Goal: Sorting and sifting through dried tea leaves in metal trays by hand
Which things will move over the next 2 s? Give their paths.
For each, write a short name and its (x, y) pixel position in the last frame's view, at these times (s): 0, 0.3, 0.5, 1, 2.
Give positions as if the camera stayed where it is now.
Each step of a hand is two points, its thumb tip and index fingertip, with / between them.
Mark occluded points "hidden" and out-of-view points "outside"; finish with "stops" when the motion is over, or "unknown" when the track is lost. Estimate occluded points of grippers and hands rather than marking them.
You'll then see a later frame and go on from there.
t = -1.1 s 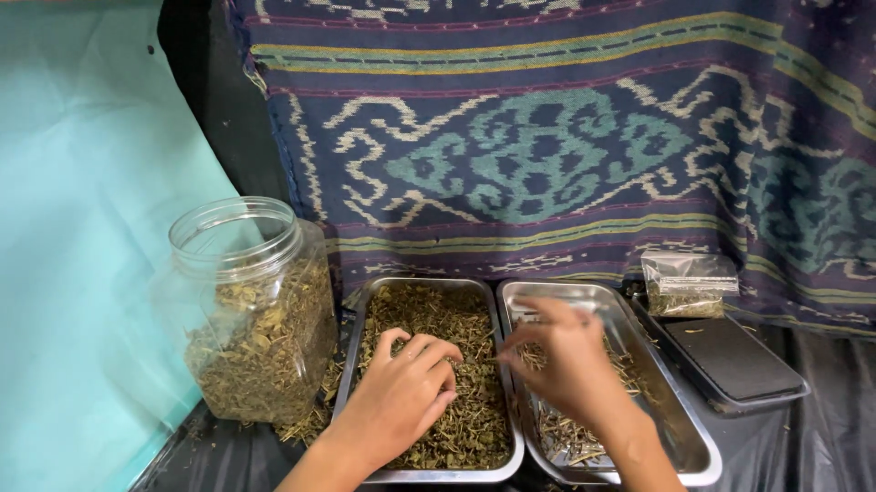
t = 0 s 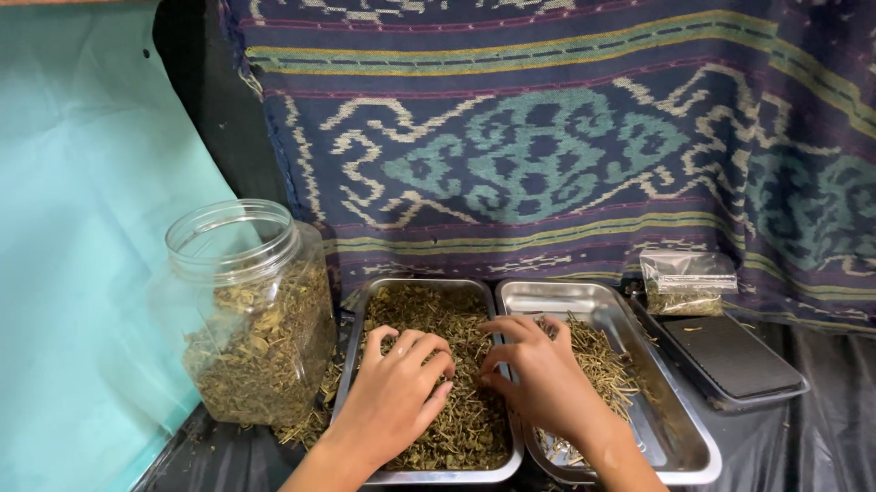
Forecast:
left hand: (449, 383)/(445, 379) (449, 384)/(445, 375) (451, 385)/(448, 374) (449, 384)/(443, 379) (388, 315)/(386, 311)
right hand: (483, 382)/(485, 381) (478, 374)/(478, 374) (471, 376)/(468, 371) (472, 377)/(470, 376) (470, 368)/(474, 364)

